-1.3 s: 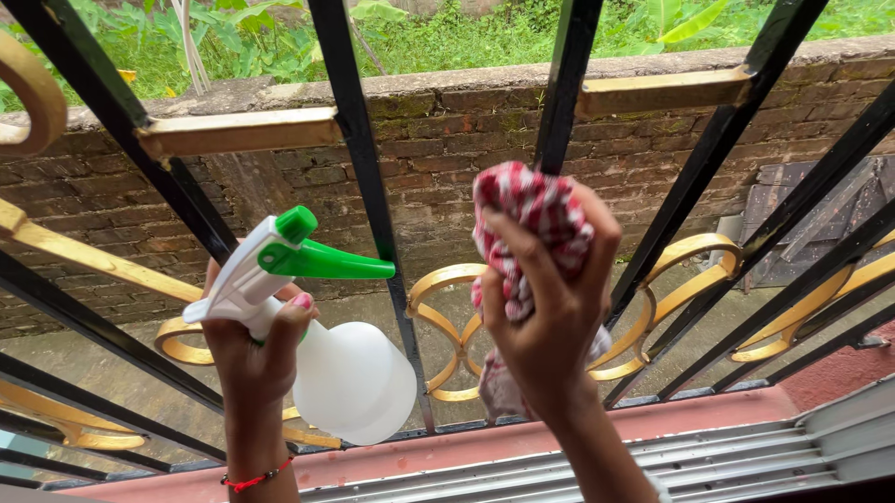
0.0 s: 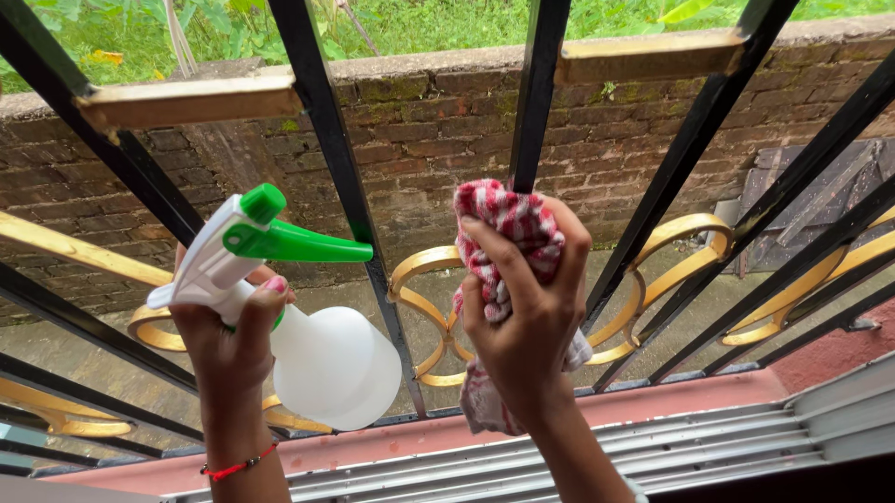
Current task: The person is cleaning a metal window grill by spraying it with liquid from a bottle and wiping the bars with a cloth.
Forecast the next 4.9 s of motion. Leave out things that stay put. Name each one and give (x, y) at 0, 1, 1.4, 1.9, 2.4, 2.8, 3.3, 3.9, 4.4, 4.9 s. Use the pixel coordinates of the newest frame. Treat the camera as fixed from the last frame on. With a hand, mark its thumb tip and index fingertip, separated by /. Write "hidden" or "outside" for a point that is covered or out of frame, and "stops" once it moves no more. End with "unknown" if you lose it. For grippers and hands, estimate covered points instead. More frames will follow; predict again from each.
red and white checkered cloth: (506, 272) (511, 274) (526, 222) (511, 285) (520, 230) (513, 280) (522, 221) (517, 263) (518, 243) (518, 256)
left hand: (275, 281)/(245, 238) (285, 284)/(249, 235) (289, 285)/(255, 247) (289, 285)/(263, 251) (289, 286)/(258, 250) (291, 286)/(261, 244) (287, 285)/(256, 248) (289, 285)/(257, 247) (287, 287)/(249, 241) (293, 284)/(259, 248)
right hand: (474, 271)/(475, 226) (481, 277)/(482, 232) (491, 224)/(486, 168) (480, 294)/(479, 250) (487, 235)/(481, 179) (484, 285)/(479, 240) (490, 232)/(483, 175) (486, 247)/(483, 204) stops

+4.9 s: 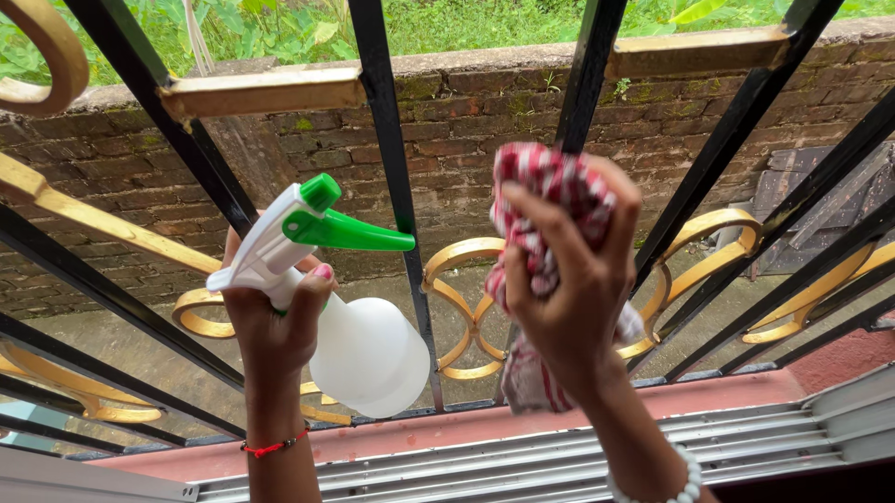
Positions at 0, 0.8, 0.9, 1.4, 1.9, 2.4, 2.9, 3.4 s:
red and white checkered cloth: (551, 243) (541, 269) (545, 255) (543, 263) (553, 221) (541, 263) (559, 186) (544, 246)
right hand: (517, 231)/(517, 189) (511, 263)/(512, 221) (514, 245)/(514, 203) (510, 262)/(513, 219) (517, 229)/(520, 175) (510, 272)/(511, 230) (520, 202)/(519, 158) (511, 241)/(511, 190)

